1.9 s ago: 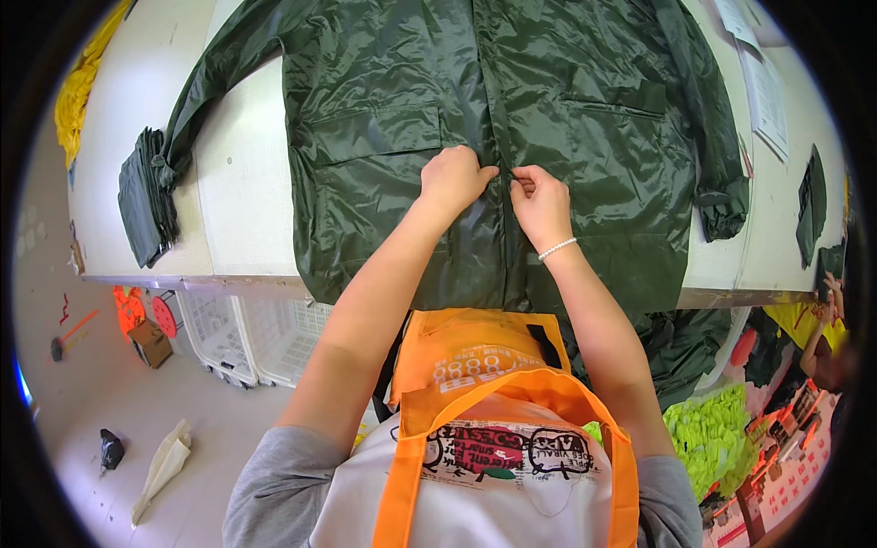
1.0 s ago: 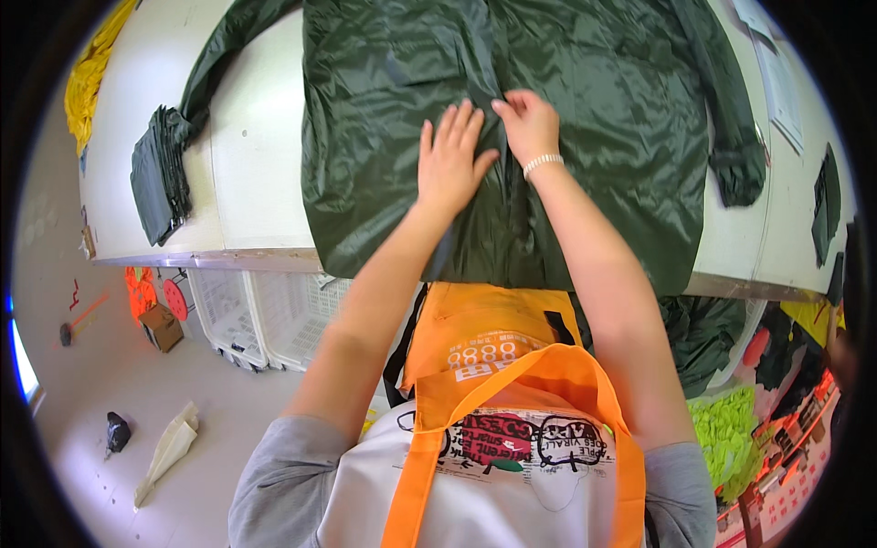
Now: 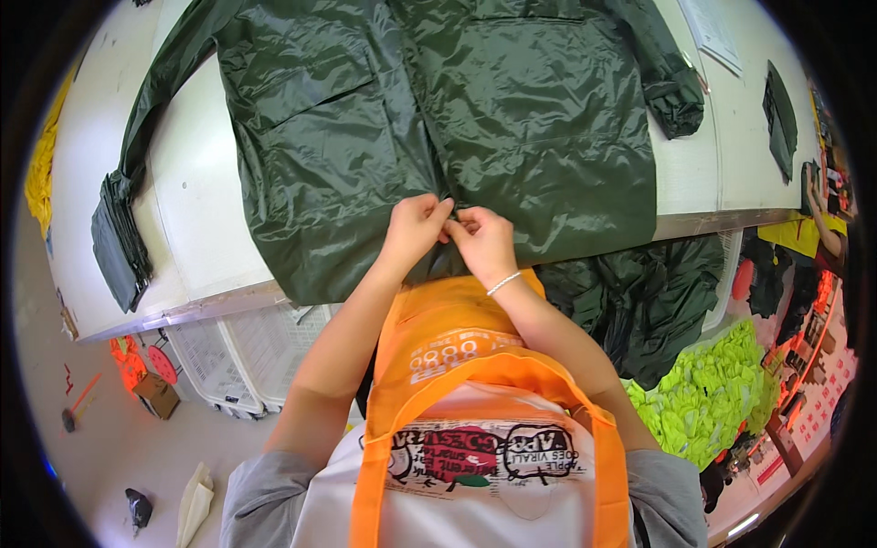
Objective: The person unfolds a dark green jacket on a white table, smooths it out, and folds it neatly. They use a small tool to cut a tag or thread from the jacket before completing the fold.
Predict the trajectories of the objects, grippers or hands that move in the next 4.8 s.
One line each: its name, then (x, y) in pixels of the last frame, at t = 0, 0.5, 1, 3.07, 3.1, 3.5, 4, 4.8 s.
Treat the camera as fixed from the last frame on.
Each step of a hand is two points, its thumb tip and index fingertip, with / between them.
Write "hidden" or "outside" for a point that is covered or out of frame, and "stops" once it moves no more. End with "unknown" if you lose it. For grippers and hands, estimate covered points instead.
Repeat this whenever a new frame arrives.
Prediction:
dark green jacket: (418, 62) (431, 32) (398, 61) (355, 49) (355, 49) (247, 71) (192, 116) (224, 58)
small thread snips: (696, 74) (696, 74) (667, 51) (376, 119) (376, 120) (218, 150) (185, 174) (197, 177)
left hand: (451, 201)/(440, 224) (432, 200)/(418, 224) (437, 233)/(425, 250) (132, 185)/(129, 209) (134, 185)/(134, 204) (153, 211)/(159, 205) (169, 219)/(173, 192) (190, 188)/(181, 154)
right hand: (447, 223)/(457, 219) (443, 219)/(450, 220) (675, 62)/(679, 59) (375, 120)/(371, 99) (377, 120)/(371, 98) (224, 152)/(211, 132) (194, 192)/(197, 188) (214, 165)/(191, 163)

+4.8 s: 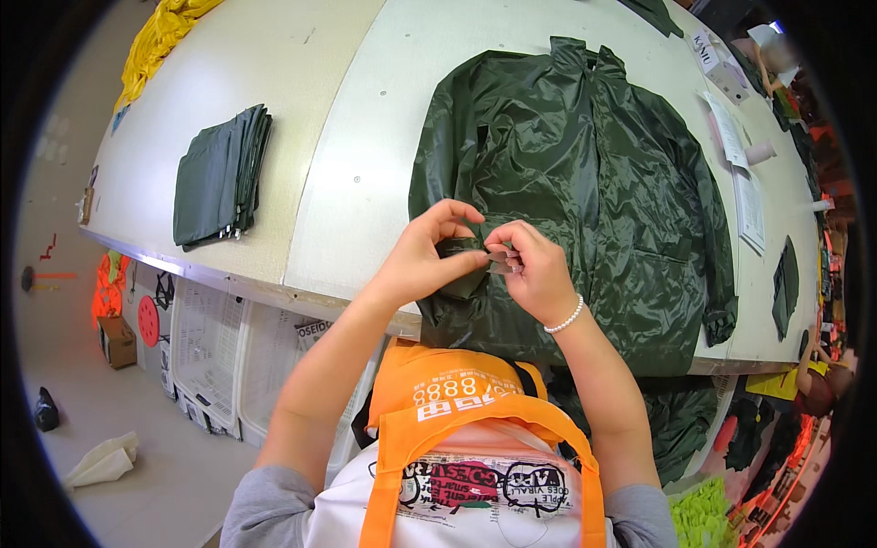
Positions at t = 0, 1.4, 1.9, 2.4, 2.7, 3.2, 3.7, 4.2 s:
small thread snips: (504, 259) (557, 234) (550, 233) (555, 221) (569, 240) (545, 245) (511, 256) (524, 222)
left hand: (477, 257)/(475, 220) (498, 243)/(491, 236) (498, 221)/(486, 207) (515, 241)/(514, 235) (508, 227)/(508, 221) (512, 228)/(512, 223) (468, 226)/(467, 221) (482, 246)/(476, 220)
right hand: (502, 254)/(497, 241) (522, 236)/(531, 236) (522, 236)/(523, 243) (523, 218)/(526, 224) (551, 240)/(562, 234) (538, 248)/(554, 242) (486, 263)/(491, 238) (501, 227)/(500, 221)

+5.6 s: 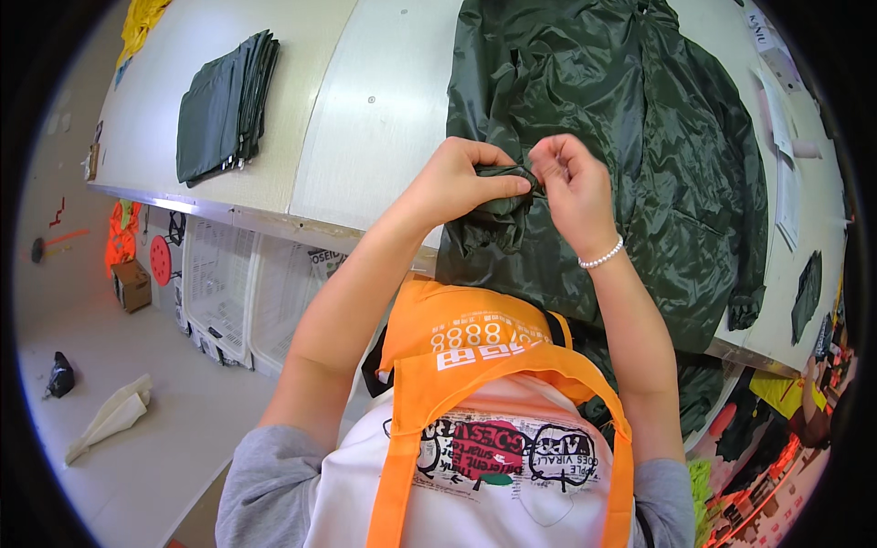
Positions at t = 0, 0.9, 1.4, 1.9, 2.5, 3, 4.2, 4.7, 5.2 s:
dark green jacket: (617, 151) (624, 147) (628, 148) (629, 147) (628, 150) (618, 159) (603, 157) (619, 182) (621, 178)
small thread snips: (551, 175) (553, 175) (551, 173) (605, 156) (633, 186) (626, 236) (529, 252) (632, 295) (723, 217)
left hand: (523, 187)/(511, 180) (521, 182)/(512, 175) (522, 184)/(512, 179) (527, 187)/(518, 155) (419, 168)/(406, 171) (420, 191)/(397, 196) (407, 203)/(395, 198) (449, 214)/(469, 187) (612, 287)/(623, 244)
right hand: (533, 149)/(537, 152) (538, 181)/(548, 169) (540, 181)/(552, 164) (565, 142)/(588, 147) (614, 166)/(630, 165) (598, 226)/(611, 222) (470, 259)/(491, 215) (629, 289)/(624, 278) (710, 218)/(719, 207)

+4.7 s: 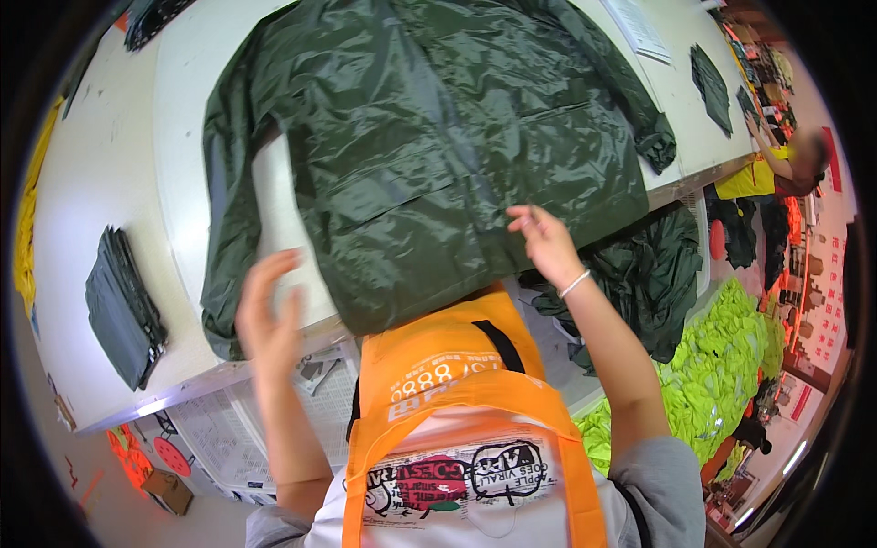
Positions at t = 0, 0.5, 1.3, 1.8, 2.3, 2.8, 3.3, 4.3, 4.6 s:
dark green jacket: (438, 137) (449, 128) (551, 112) (525, 122) (537, 128) (543, 125) (520, 129) (521, 136) (554, 140)
small thread snips: (528, 222) (572, 81) (666, 164) (642, 144) (665, 134) (666, 143) (664, 153) (641, 179) (672, 174)
left hand: (297, 298)/(293, 267) (511, 226)/(489, 184) (652, 142)/(629, 110) (600, 158)/(590, 136) (634, 146)/(627, 118) (638, 146)/(635, 143) (618, 124)/(610, 121) (621, 180)/(617, 183) (648, 164)/(658, 154)
right hand: (519, 219)/(509, 213) (559, 93)/(562, 76) (657, 157)/(662, 144) (637, 152)/(623, 143) (651, 141)/(648, 137) (659, 150)/(654, 156) (657, 163)/(651, 169) (632, 183)/(635, 173) (664, 166)/(663, 165)

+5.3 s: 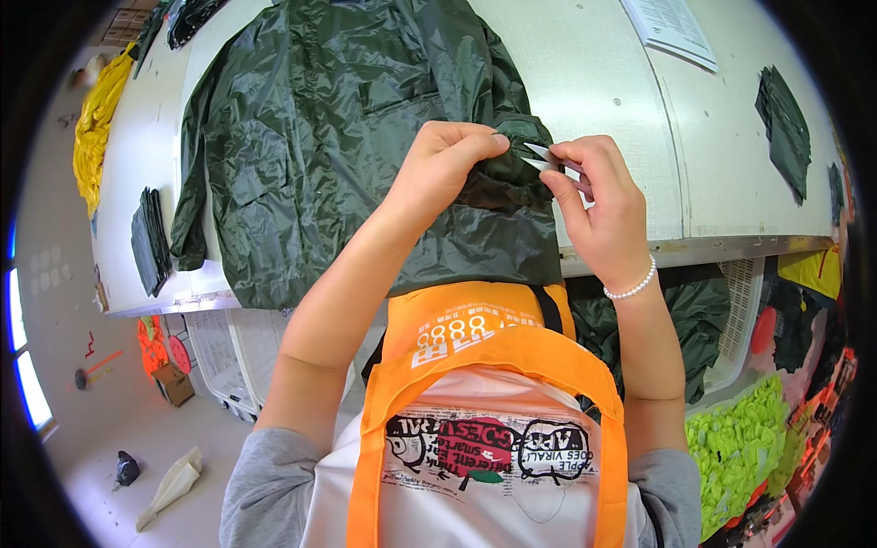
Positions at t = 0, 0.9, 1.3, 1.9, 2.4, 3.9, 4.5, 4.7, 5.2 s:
small thread snips: (554, 163) (554, 158) (586, 174) (562, 214) (546, 226) (537, 185) (556, 133) (574, 174) (522, 186)
left hand: (498, 139)/(507, 162) (504, 134)/(512, 159) (501, 162)/(513, 167) (476, 213)/(479, 203) (481, 219)/(475, 215) (498, 269)/(491, 258) (500, 176)/(499, 170) (494, 163)/(494, 161) (491, 161)/(492, 158)
right hand: (546, 174)/(561, 160) (538, 163)/(554, 150) (545, 181)/(558, 159) (543, 229)/(551, 209) (525, 235)/(535, 218) (507, 193)/(516, 188) (537, 144)/(538, 150) (548, 163)/(555, 161) (512, 189)/(524, 182)

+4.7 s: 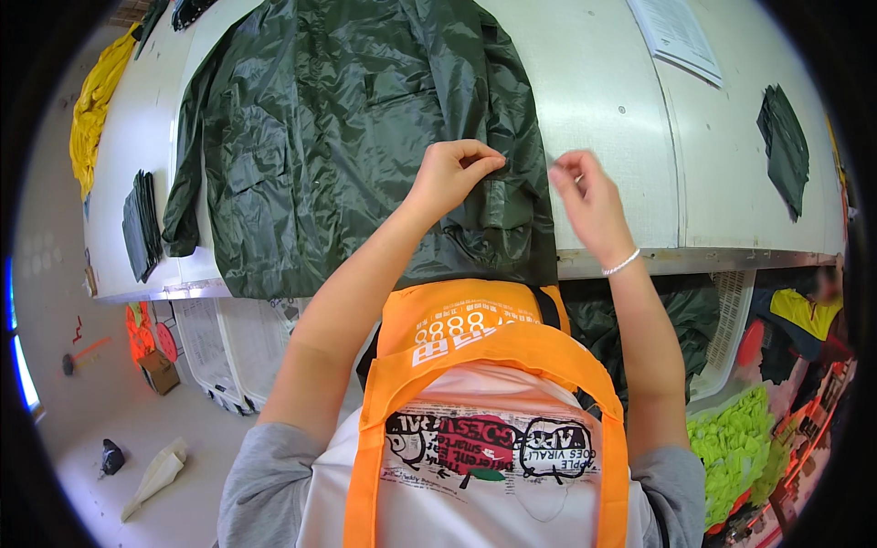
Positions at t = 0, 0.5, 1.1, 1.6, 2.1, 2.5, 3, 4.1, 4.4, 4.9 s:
dark green jacket: (349, 123) (344, 125) (346, 127) (331, 129) (326, 128) (326, 136) (302, 137) (345, 77) (340, 70) (336, 66)
small thread snips: (577, 178) (524, 187) (538, 195) (513, 210) (645, 177) (624, 207) (605, 230) hidden hidden hidden
left hand: (497, 163)/(496, 161) (494, 161)/(495, 158) (411, 273)/(400, 240) (426, 102)/(414, 92) (440, 174)/(432, 171) (462, 192)/(463, 176) (504, 242)/(512, 223) (310, 171)/(285, 144) (307, 172)/(282, 145) (305, 178)/(280, 149)
right hand: (551, 166)/(558, 164) (513, 190)/(525, 183) (520, 219)/(528, 195) (491, 202)/(510, 191) (615, 155)/(627, 159) (602, 196)/(618, 196) (546, 218)/(566, 176) (642, 104)/(648, 102) (529, 9)/(531, 9) (496, 39)/(505, 49)

